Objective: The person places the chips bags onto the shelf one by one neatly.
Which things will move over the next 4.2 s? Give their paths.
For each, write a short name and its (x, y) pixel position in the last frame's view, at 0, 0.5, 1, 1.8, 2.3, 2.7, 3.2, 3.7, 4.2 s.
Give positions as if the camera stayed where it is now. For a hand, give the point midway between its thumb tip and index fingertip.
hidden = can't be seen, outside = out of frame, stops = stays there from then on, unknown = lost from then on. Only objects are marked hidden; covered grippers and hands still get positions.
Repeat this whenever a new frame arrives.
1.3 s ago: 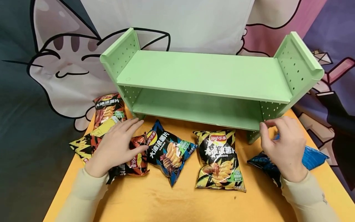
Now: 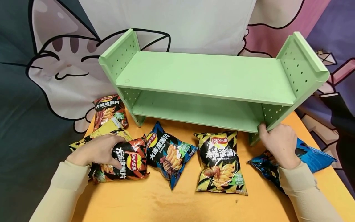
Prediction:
red and black chips bag: (119, 160) (124, 159) (135, 155) (135, 163) (135, 163) (127, 159) (119, 99) (144, 56) (152, 59)
left hand: (124, 155) (123, 152) (128, 142) (126, 159) (123, 161) (117, 157) (105, 103) (131, 51) (140, 44)

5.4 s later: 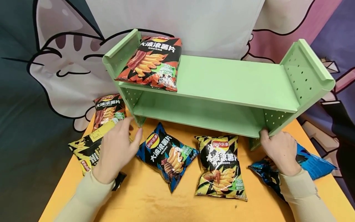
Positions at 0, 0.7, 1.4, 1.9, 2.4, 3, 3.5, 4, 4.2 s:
blue and black chips bag: (168, 155) (168, 154) (174, 152) (173, 154) (167, 157) (168, 157) (194, 116) (208, 69) (209, 65)
left hand: (136, 124) (149, 150) (169, 139) (172, 141) (164, 143) (167, 146) (196, 100) (208, 53) (208, 48)

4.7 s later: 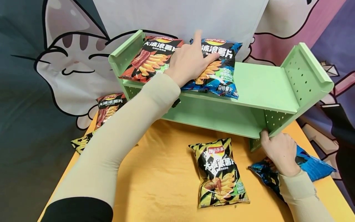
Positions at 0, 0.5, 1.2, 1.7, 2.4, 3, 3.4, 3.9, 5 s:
yellow and black chips bag: (219, 172) (219, 172) (219, 172) (219, 172) (219, 172) (219, 172) (218, 172) (215, 173) (230, 167)
left hand: (209, 44) (211, 44) (193, 51) (129, 87) (132, 100) stops
right hand: (272, 136) (272, 136) (272, 136) (272, 136) (272, 137) (258, 153) (231, 163) (223, 168) (236, 171)

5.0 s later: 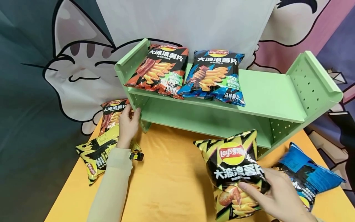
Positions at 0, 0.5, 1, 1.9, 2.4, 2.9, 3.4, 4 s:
yellow and black chips bag: (235, 176) (269, 130) (311, 72) (271, 81) stops
blue and black chips bag: (301, 175) (301, 175) (301, 175) (301, 175) (301, 175) (301, 175) (301, 175) (293, 179)

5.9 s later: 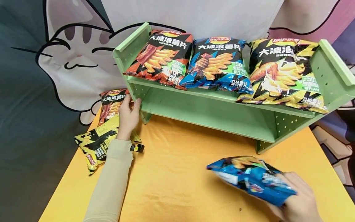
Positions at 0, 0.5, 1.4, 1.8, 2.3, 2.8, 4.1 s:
blue and black chips bag: (254, 179) (196, 163) (202, 160) (199, 157) (192, 153) (192, 166) (249, 124)
right hand: (265, 188) (203, 168) (221, 171) (209, 160) (198, 152) (195, 164) (265, 121)

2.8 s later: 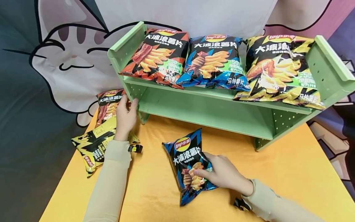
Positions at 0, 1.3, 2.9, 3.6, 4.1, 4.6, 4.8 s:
blue and black chips bag: (191, 165) (247, 121) (245, 117) stops
yellow and black chips bag: (99, 145) (99, 145) (99, 145) (99, 145) (111, 144) stops
left hand: (134, 98) (134, 98) (134, 97) (131, 102) (107, 129) (107, 131) (108, 132)
right hand: (194, 163) (263, 119) (291, 130) (284, 131) stops

